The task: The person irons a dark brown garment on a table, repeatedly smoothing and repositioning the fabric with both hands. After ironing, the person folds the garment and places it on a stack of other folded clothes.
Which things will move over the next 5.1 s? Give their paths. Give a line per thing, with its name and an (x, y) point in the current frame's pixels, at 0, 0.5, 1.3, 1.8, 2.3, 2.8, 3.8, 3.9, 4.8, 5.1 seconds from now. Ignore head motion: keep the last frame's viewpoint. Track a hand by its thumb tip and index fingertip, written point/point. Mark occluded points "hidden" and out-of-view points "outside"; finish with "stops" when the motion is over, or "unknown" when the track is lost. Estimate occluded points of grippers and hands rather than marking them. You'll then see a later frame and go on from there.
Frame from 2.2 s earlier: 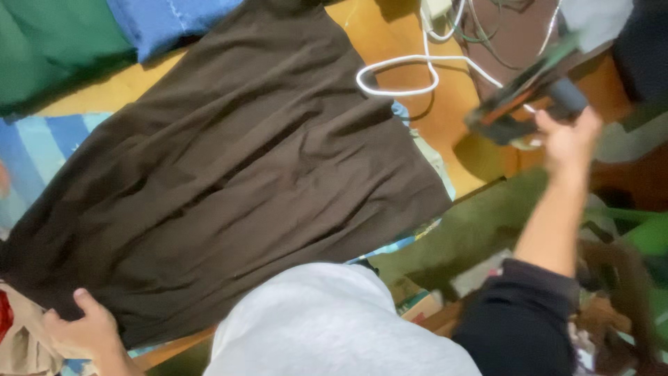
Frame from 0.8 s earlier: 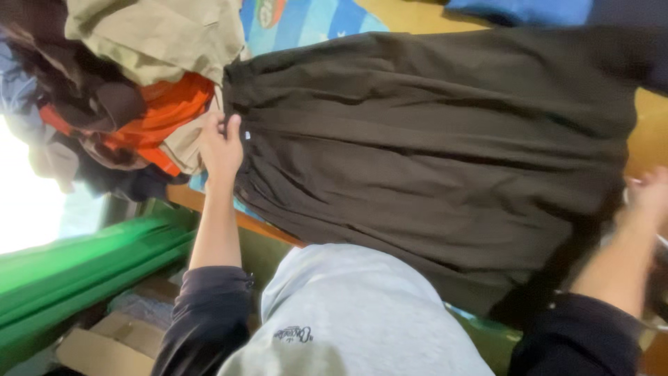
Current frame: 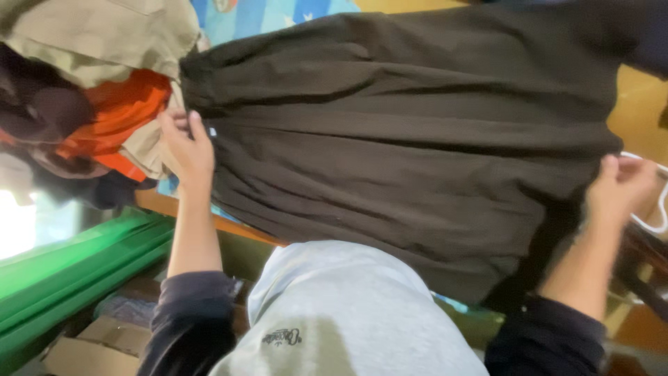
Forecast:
dark brown pleated skirt: (412, 144) (402, 142) (383, 148) (371, 152) (391, 155) (396, 156) (405, 157) (400, 158) (395, 170) (398, 172)
left hand: (193, 114)/(184, 115) (256, 139)/(251, 130) (250, 131)/(239, 130) (246, 135)/(233, 126) (247, 117)/(248, 105) (242, 121)/(236, 120) (241, 105)/(234, 97) (237, 104)/(233, 94) (241, 111)/(234, 111) (214, 107)/(214, 108)
right hand: (608, 168)/(622, 167) (595, 169)/(613, 152) (562, 155)/(565, 165) (620, 154)/(612, 161) (606, 149)/(611, 152) (620, 160)/(640, 136) (589, 118)/(584, 128) (594, 121)/(597, 122) (608, 115)/(614, 109) (610, 125)/(611, 116)

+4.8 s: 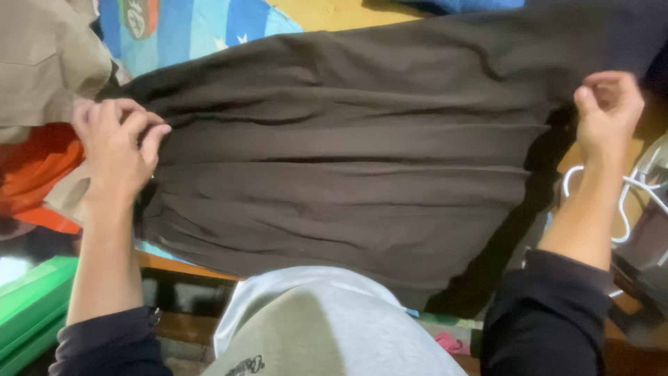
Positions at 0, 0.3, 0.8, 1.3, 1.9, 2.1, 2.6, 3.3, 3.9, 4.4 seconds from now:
dark brown pleated skirt: (365, 159) (368, 163) (365, 161) (355, 159) (348, 147) (360, 145) (361, 142) (362, 143) (365, 144) (367, 153)
left hand: (161, 131)/(151, 132) (128, 127)/(127, 130) (139, 124)/(130, 125) (147, 116)/(139, 112) (158, 128)/(143, 111) (204, 130)/(199, 120) (207, 119)/(198, 122) (210, 116)/(193, 122) (193, 119)/(191, 108) (220, 129)/(192, 84)
right hand: (587, 95)/(595, 88) (588, 108)/(590, 98) (577, 95)/(566, 94) (552, 85)/(542, 83) (567, 104)/(569, 94) (566, 138)/(572, 133) (573, 118)/(576, 118) (544, 110)/(547, 102) (558, 89)/(557, 92) (464, 112)/(488, 73)

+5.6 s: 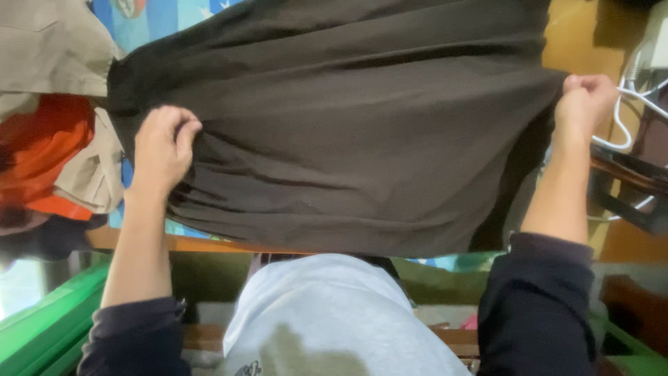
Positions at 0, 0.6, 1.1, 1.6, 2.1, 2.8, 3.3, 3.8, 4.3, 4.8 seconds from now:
dark brown pleated skirt: (350, 125) (351, 124) (350, 125) (350, 120) (352, 116) (347, 113) (345, 112) (332, 116) (332, 117) (346, 116)
left hand: (198, 125)/(192, 127) (206, 117)/(182, 125) (200, 120)/(173, 120) (198, 120)/(181, 80) (199, 115)/(179, 78) (202, 117)/(169, 74) (202, 151)/(195, 140) (193, 163)/(188, 163) (196, 144)/(174, 151) (185, 155)/(164, 161)
right hand: (571, 84)/(576, 84) (497, 73)/(507, 85) (514, 71)/(512, 65) (526, 55)/(523, 42) (415, 101)/(429, 58) (557, 44)/(567, 25) (540, 128)/(548, 118) (552, 123)/(558, 127) (555, 116)/(559, 121) (510, 91)/(514, 110)

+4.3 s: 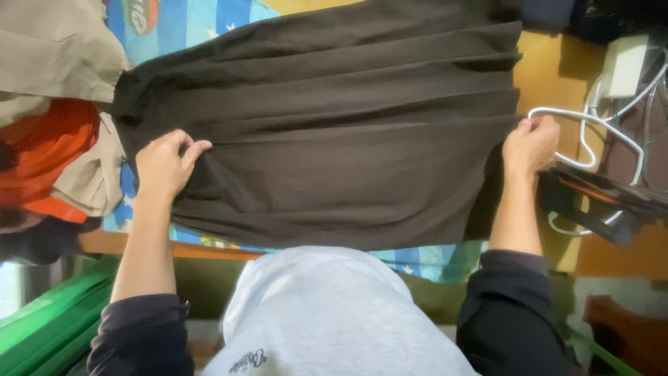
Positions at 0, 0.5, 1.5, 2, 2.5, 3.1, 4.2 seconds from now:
dark brown pleated skirt: (334, 123) (347, 121) (343, 122) (336, 137) (346, 113) (350, 111) (341, 134)
left hand: (210, 144)/(188, 151) (201, 153)/(180, 159) (163, 135)/(156, 128) (225, 164)/(200, 131) (150, 169)/(147, 156) (195, 182)/(190, 183) (192, 181)/(180, 188)
right hand: (526, 123)/(530, 127) (487, 100)/(491, 116) (500, 95)/(495, 83) (364, 171)/(371, 141) (522, 166)/(532, 151) (545, 160)/(550, 159) (524, 173)/(526, 153)

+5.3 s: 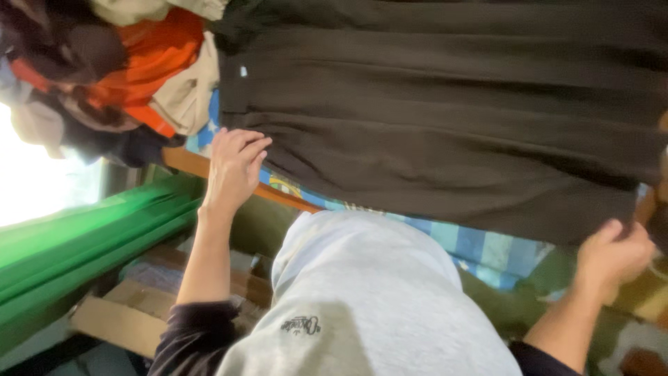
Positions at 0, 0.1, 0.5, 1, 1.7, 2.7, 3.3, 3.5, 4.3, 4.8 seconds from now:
dark brown pleated skirt: (438, 94) (436, 97) (426, 105) (413, 109) (430, 109) (401, 119) (409, 111) stops
clothes iron with white cord: outside outside outside outside outside outside outside outside outside (329, 221)
left hand: (262, 154)/(265, 142) (267, 152)/(271, 136) (267, 141)/(264, 142) (272, 142)/(261, 145) (278, 147)/(272, 117) (374, 202)/(361, 139) (377, 205)/(363, 142) (376, 206)/(363, 141) (314, 154)/(298, 120) (210, 131)/(177, 125)
right hand: (612, 235)/(630, 229) (610, 234)/(626, 231) (643, 242)/(649, 247) (617, 222)/(627, 218) (603, 179)/(600, 179) (612, 213)/(627, 197) (613, 182)/(618, 163) (468, 199)/(488, 169) outside (377, 208)/(401, 207)

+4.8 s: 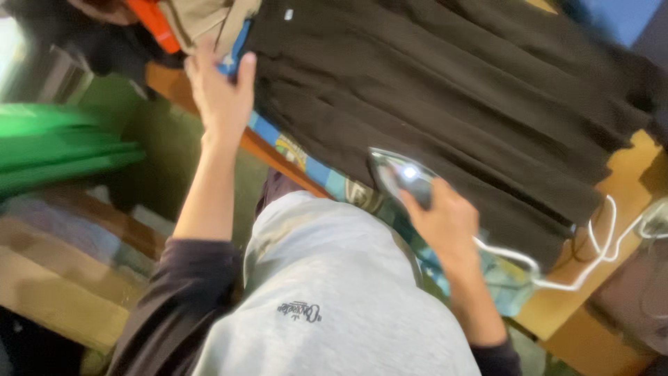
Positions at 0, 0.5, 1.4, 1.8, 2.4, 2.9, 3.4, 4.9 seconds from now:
dark brown pleated skirt: (444, 94) (438, 93) (433, 90) (425, 100) (431, 109) stops
clothes iron with white cord: (415, 190) (336, 147) (310, 85) (441, 153) (545, 260) (599, 247) (625, 228) (584, 249)
left hand: (249, 59)/(212, 37) (249, 54)/(223, 51) (255, 52)/(231, 47) (248, 63)/(228, 57) (275, 86)/(271, 70) (425, 200)/(441, 149) (421, 199)/(438, 148) (460, 189)/(479, 144)
right hand: (409, 193)/(431, 198) (374, 168)/(401, 170) (321, 123)/(349, 119) (375, 152)/(399, 155) (518, 242)/(531, 258) (568, 231)/(584, 251) (594, 211)/(614, 233) (524, 237)/(535, 254)

